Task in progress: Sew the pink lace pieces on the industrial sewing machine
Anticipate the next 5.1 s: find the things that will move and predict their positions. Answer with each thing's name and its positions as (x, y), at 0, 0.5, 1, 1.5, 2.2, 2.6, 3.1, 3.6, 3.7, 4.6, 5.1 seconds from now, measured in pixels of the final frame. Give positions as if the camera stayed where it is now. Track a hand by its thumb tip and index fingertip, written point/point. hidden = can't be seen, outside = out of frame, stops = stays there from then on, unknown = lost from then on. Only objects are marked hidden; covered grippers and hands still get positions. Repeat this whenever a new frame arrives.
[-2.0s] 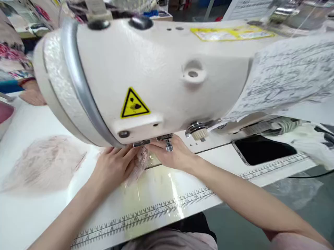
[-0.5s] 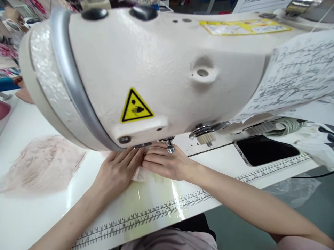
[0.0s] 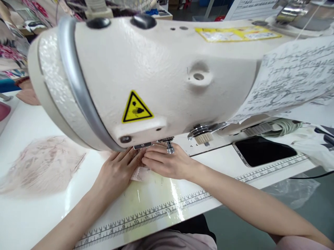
pink lace piece: (140, 171) (140, 169) (135, 168) (136, 164) (134, 165) (134, 166) (133, 167) (139, 165) (140, 164) (142, 159) (137, 161)
left hand: (131, 162)/(142, 150) (130, 162)/(145, 151) (128, 163)/(143, 149) (127, 162)/(142, 147) (126, 162)/(135, 148) (125, 164)/(134, 151) (124, 163)/(137, 150) (130, 162)/(139, 148) (131, 162)/(139, 147) (135, 160)/(141, 147) (128, 161)/(141, 149)
right hand: (150, 157)/(147, 158) (149, 155)/(150, 154) (150, 154)/(150, 153) (152, 151)/(149, 151) (144, 158)/(141, 161) (144, 157)/(140, 161) (144, 159)/(139, 163) unknown

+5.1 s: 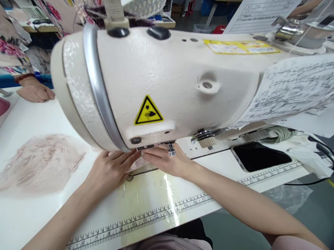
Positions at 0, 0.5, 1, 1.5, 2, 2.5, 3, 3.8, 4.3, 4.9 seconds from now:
pink lace piece: (137, 162) (136, 163) (135, 165) (140, 162) (142, 159) (142, 156) (142, 154) (127, 155) (128, 156) (130, 154)
left hand: (129, 162)/(142, 151) (126, 161)/(140, 152) (125, 161)/(136, 152) (134, 163)/(139, 152) (137, 164)/(143, 152) (134, 161)/(143, 149) (134, 161)/(140, 156) (134, 168)/(133, 172) (136, 171)/(133, 178) (139, 171)/(143, 153)
right hand: (156, 151)/(146, 155) (146, 159)/(142, 163) (148, 158)/(144, 165) (151, 156)/(145, 160) (153, 153)/(146, 154) (156, 152)/(146, 149) (156, 151)/(147, 151) (144, 170)/(142, 168) (144, 173)/(146, 175) (148, 170)/(143, 174)

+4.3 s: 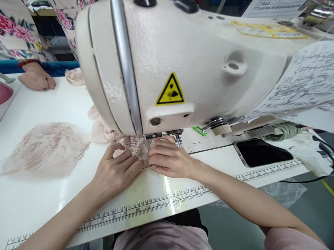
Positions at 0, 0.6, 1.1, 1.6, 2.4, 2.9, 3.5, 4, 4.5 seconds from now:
pink lace piece: (133, 146) (135, 144) (140, 157) (136, 158) (140, 157) (143, 156) (145, 149) (142, 148) (142, 145)
left hand: (141, 160)/(138, 167) (144, 161)/(147, 144) (142, 165)/(145, 142) (131, 158)/(144, 142) (141, 160)/(145, 142) (144, 158)/(147, 141) (137, 153)/(146, 148) (138, 152)/(141, 147) (137, 149)/(139, 144)
right hand: (149, 162)/(150, 164) (152, 160)/(147, 164) (147, 165)/(144, 166) (140, 167)/(142, 169) (153, 155)/(148, 161) (160, 146)/(154, 152) (156, 149)/(148, 155) (153, 148)/(146, 153) (157, 142)/(148, 145)

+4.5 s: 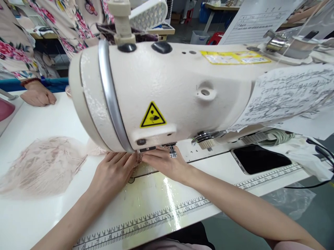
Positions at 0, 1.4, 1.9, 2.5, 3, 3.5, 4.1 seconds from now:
pink lace piece: (139, 157) (105, 152) (104, 151) (99, 150) stops
left hand: (134, 161)/(136, 156) (133, 163)/(145, 153) (134, 163)/(144, 153) (134, 162)/(137, 154) (134, 163)/(141, 151) (134, 162)/(138, 151) (134, 162)/(136, 152)
right hand: (153, 153)/(145, 156) (163, 155)/(151, 153) (162, 154)/(148, 151) (161, 154)/(145, 149) (163, 154)/(145, 151) (164, 155)/(146, 151) (162, 155)/(147, 147)

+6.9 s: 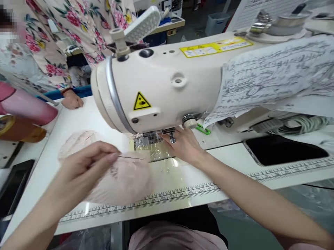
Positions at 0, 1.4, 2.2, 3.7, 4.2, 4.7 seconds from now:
pink lace piece: (120, 178) (146, 167) (146, 167) (143, 151) (147, 150) (147, 150)
left hand: (126, 152)/(125, 156) (151, 156)/(152, 140) (151, 158)/(154, 146) (145, 158)/(150, 162) (148, 159)/(149, 153) (147, 158)/(149, 152)
right hand: (168, 136)/(162, 137) (166, 141)/(156, 140) (167, 142)/(160, 147) (158, 155)/(158, 158) unknown

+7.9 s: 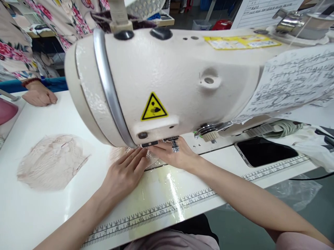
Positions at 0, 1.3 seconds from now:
left hand: (143, 164)/(147, 158) (139, 162)/(141, 154)

